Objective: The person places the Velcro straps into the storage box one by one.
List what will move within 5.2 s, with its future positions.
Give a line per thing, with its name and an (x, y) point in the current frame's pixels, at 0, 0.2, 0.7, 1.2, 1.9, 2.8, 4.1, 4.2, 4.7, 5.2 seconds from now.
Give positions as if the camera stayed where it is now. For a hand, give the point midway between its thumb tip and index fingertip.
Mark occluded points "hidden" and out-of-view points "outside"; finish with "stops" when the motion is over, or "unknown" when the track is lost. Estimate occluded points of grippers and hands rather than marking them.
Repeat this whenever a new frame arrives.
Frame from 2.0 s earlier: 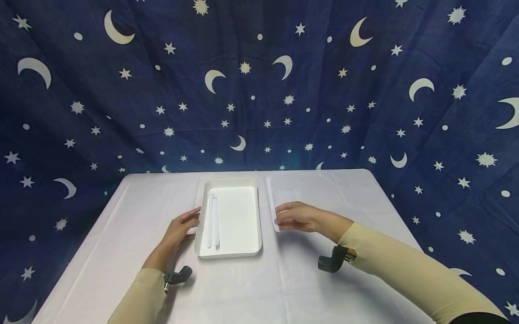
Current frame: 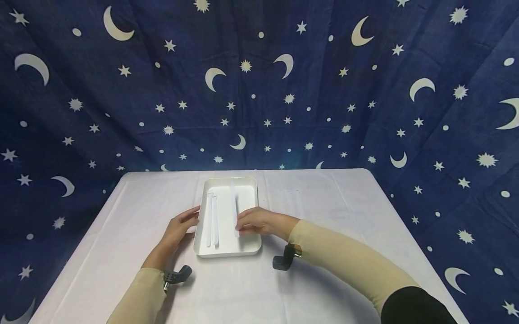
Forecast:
white Velcro strap: (234, 212) (232, 211) (227, 212) (226, 216) (221, 219) stops
right hand: (237, 227) (235, 227) (230, 230) (227, 231) (224, 234) (226, 234) (306, 222) (308, 224) stops

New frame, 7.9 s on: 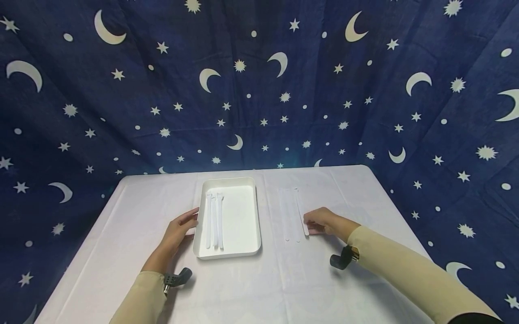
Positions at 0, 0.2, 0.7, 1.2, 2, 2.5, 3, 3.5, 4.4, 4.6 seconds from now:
white Velcro strap: (302, 212) (301, 211) (300, 209) (300, 207) (298, 205) (286, 206) (276, 208) (267, 209) (254, 214) (251, 215)
right hand: (308, 225) (308, 225) (306, 219) (305, 216) (303, 212) (291, 218) (281, 220) (271, 221) (259, 228) (254, 230)

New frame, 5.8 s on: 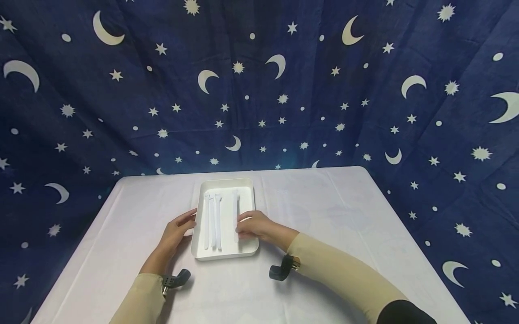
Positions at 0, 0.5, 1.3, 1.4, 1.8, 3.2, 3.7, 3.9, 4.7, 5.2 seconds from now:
white Velcro strap: (235, 215) (229, 219) (223, 222) stops
right hand: (237, 228) (230, 231) (225, 234) (225, 234) (227, 234) (261, 221) (289, 218) (295, 220) (296, 229) (296, 229)

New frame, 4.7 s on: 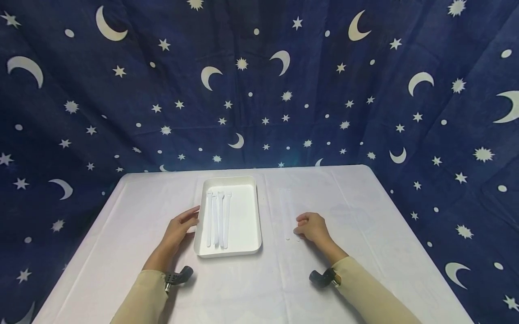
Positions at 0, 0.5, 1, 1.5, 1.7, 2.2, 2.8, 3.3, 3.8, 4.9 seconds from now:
white Velcro strap: (293, 213) (293, 213) (293, 213) (293, 213) (293, 213) (294, 213) (293, 210) (292, 207) (293, 202) (293, 190)
right hand: (299, 228) (299, 228) (298, 227) (298, 225) (298, 224) (299, 222) (298, 220) (297, 215) (298, 211) (299, 204)

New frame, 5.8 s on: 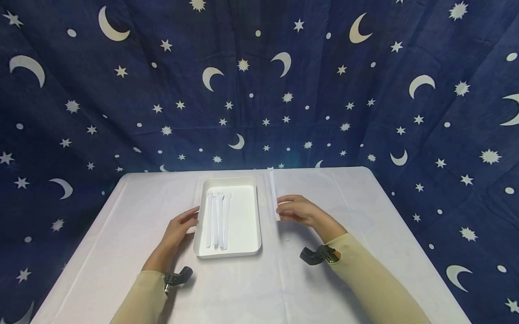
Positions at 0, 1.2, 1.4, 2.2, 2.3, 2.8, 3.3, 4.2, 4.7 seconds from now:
white Velcro strap: (273, 194) (235, 211) (235, 213) stops
right hand: (278, 208) (240, 221) (238, 220) (235, 225) (235, 224) (256, 211) (286, 220) (288, 227) (287, 226)

